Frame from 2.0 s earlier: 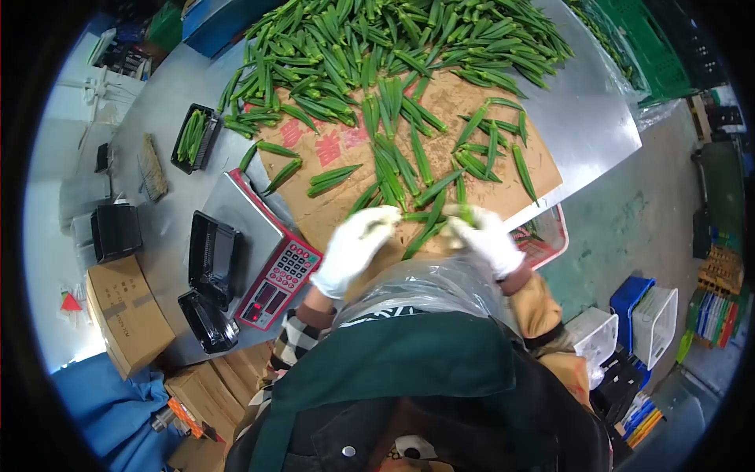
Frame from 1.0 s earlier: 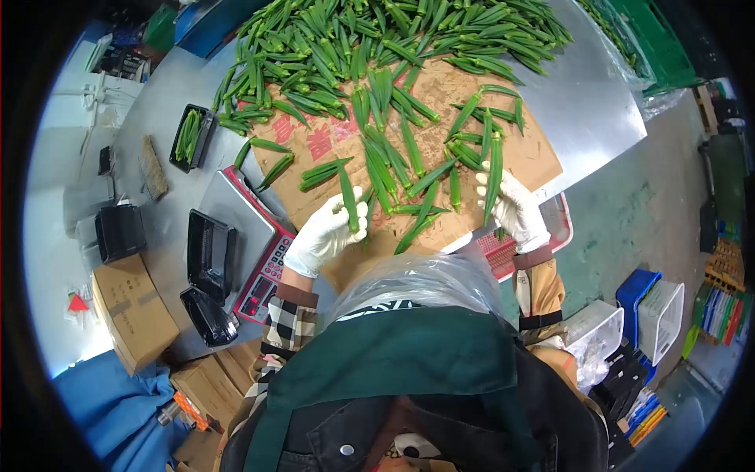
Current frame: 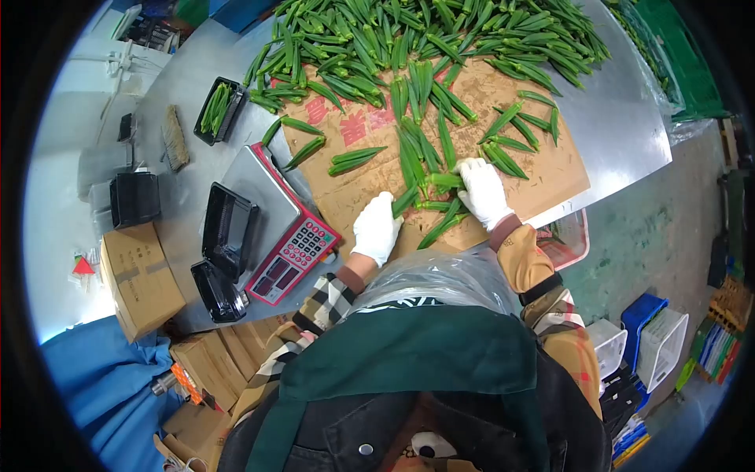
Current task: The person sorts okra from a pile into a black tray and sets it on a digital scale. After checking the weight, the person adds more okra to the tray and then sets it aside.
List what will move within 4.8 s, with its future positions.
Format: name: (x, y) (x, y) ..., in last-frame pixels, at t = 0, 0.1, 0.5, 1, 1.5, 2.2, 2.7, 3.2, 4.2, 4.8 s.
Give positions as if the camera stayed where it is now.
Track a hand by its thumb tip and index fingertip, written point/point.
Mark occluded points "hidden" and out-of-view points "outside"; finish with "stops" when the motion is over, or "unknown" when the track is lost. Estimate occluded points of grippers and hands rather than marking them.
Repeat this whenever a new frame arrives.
black plastic tray: (230, 228) (230, 228) (230, 228) (230, 228) (230, 228) (230, 228) (230, 228) (230, 228) (210, 154) (219, 111)
bunch of green okra: (401, 203) (387, 198) (358, 163) (408, 164) (403, 192) (394, 208) (197, 241) (223, 236) (213, 155) (216, 109)
green okra pod: (439, 231) (439, 231) (439, 231) (439, 231) (439, 231) (439, 231) (439, 231) (434, 236) (427, 221) (444, 213)
left hand: (400, 217)/(390, 201) (386, 213)/(378, 198) (349, 167)/(351, 154) (417, 181)/(397, 167) (411, 196)/(415, 179) (375, 189)/(415, 175) (167, 259)/(201, 196) (184, 253)/(178, 244) (198, 190)/(200, 188) (176, 226)/(170, 225)
right hand: (463, 192)/(457, 171) (469, 189)/(464, 167) (463, 209)/(449, 198) (453, 210)/(454, 193) (451, 190)/(446, 181) (407, 239)/(412, 183) (445, 228)/(444, 209) (435, 238)/(429, 218) (424, 233)/(424, 222) (431, 220)/(432, 213)

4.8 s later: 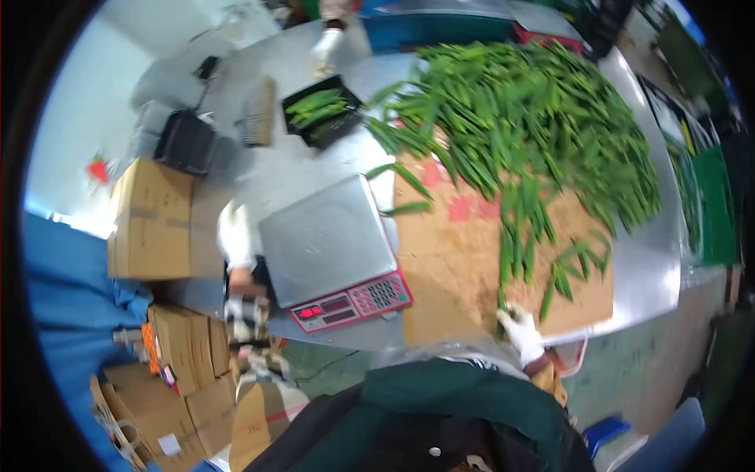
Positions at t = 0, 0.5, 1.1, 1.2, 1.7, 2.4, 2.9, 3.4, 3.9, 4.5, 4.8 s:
black plastic tray: (246, 290) (246, 288) (320, 251) (331, 255) (323, 262) stops
bunch of green okra: (516, 250) (516, 250) (516, 250) (516, 250) (520, 257) (521, 276) (506, 287) (512, 295) (514, 287) (478, 262) (317, 226)
green okra pod: (501, 309) (494, 304) (547, 283) (545, 284) hidden hidden hidden hidden hidden hidden hidden
left hand: (243, 208)/(233, 202) (262, 296)/(261, 292) (333, 288)/(331, 277) (357, 296)/(351, 272) (521, 259)/(537, 247) (527, 264)/(538, 258) (533, 290)/(536, 277) (526, 295)/(526, 279) (538, 304)/(532, 270) (484, 258)/(504, 239) (352, 259)/(344, 211)
right hand: (498, 314)/(499, 308) (491, 315)/(493, 308) (545, 290)/(566, 274) (544, 293)/(562, 279) (572, 269)/(577, 253) (573, 287)/(563, 275) (556, 310)/(546, 286) (531, 313)/(536, 282) (518, 300)/(532, 273) (545, 297)/(537, 280) (475, 314)/(478, 298)

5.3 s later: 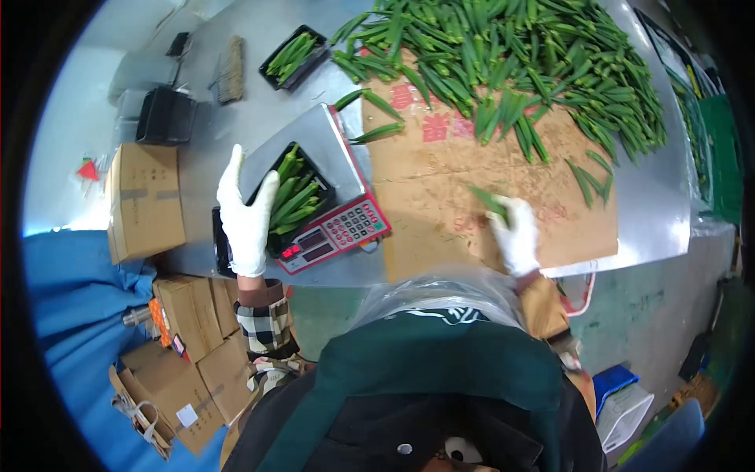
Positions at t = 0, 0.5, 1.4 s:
black plastic tray: (290, 196) (290, 196) (322, 181)
bunch of green okra: (290, 192) (290, 192) (321, 179)
left hand: (273, 178)/(237, 151) (224, 212)/(218, 209) (284, 199)/(281, 191)
right hand: (493, 217)/(498, 202) (570, 282)/(586, 270) (583, 188)/(583, 188)

